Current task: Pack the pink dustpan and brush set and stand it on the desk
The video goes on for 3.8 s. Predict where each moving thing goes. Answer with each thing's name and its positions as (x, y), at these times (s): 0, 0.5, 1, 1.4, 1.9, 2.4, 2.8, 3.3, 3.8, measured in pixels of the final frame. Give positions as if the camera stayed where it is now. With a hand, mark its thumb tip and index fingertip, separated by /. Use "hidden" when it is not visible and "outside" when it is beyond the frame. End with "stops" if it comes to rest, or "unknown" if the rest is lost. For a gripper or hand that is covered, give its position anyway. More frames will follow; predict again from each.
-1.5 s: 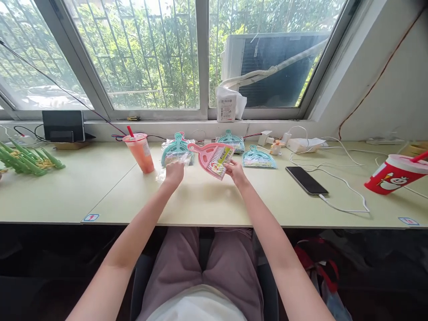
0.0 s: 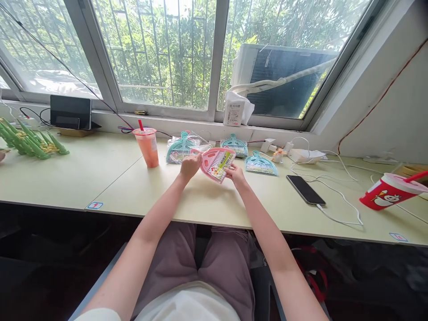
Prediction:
pink dustpan and brush set: (216, 163) (215, 157) (223, 153) (227, 154) (226, 154) (229, 160) (227, 162) (226, 164) (224, 165)
clear plastic bag: (192, 146) (197, 138) (194, 134) (220, 147) (221, 146) (197, 140) (196, 139) (193, 143) (197, 142)
left hand: (201, 158)/(200, 159) (204, 155)/(206, 156) (199, 144)/(190, 139) (220, 159)/(220, 156) (217, 161)/(212, 154) (196, 153)/(192, 147) (193, 152)/(191, 147) (186, 153)/(185, 147) (189, 152)/(189, 146)
right hand: (223, 168)/(225, 163) (220, 166)/(224, 162) (226, 164)/(230, 161) (229, 164)/(233, 161) (232, 161)/(232, 161) (234, 164)/(236, 163) (232, 165)/(235, 163) (232, 167)/(235, 164) (229, 166)/(232, 164)

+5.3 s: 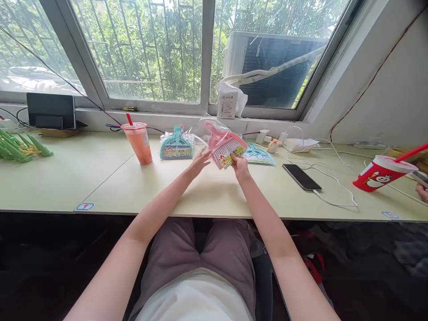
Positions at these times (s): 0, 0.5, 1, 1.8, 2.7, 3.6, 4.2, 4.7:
clear plastic bag: (211, 136) (213, 138) (213, 137) (219, 141) (225, 142) (224, 144) (225, 147) (231, 143)
left hand: (211, 149)/(209, 141) (212, 152)/(209, 138) (215, 155)/(205, 142) (216, 156)/(215, 145) (220, 159)/(221, 152) (224, 150)/(222, 155) (229, 152)/(231, 149) (231, 159)/(232, 161)
right hand: (229, 152)/(233, 152) (223, 155)/(226, 154) (228, 152)/(231, 152) (235, 150)/(240, 147) (235, 152)/(240, 146) (231, 151)/(236, 148) (230, 153)/(237, 151) (237, 152)/(245, 151)

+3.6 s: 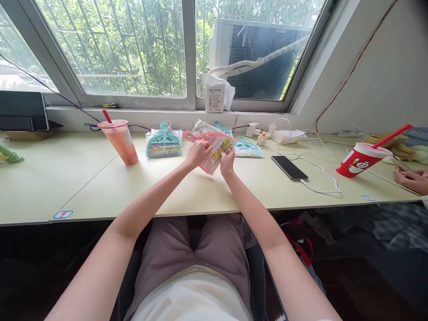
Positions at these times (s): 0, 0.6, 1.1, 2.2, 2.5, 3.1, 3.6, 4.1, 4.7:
pink dustpan and brush set: (212, 149) (216, 151) (221, 145) (226, 144) (221, 146) (216, 146) (214, 144) (212, 145) (216, 144)
clear plastic bag: (211, 141) (213, 143) (219, 139) (225, 142) (220, 143) (216, 144) stops
left hand: (212, 147)/(210, 152) (217, 148)/(219, 146) (219, 156)/(221, 157) (218, 150)/(221, 149) (217, 153)/(217, 149) (213, 155)/(211, 148) (211, 153)/(209, 145) (211, 152)/(207, 144) (214, 156)/(214, 151)
right hand: (219, 147)/(224, 144) (219, 149)/(225, 147) (226, 148)/(233, 146) (234, 148)/(238, 145) (227, 148)/(232, 145) (224, 150)/(228, 147) (221, 148)/(224, 145) (215, 152)/(221, 146) (220, 152)/(227, 146)

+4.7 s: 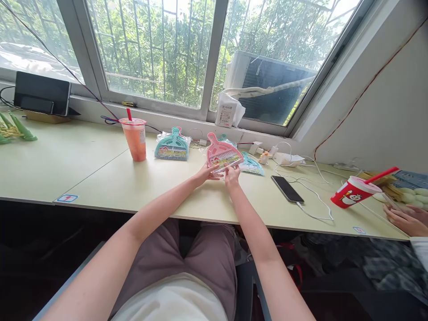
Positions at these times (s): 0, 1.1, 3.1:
left hand: (221, 165)/(220, 161) (212, 162)/(213, 155) (212, 163)/(202, 149)

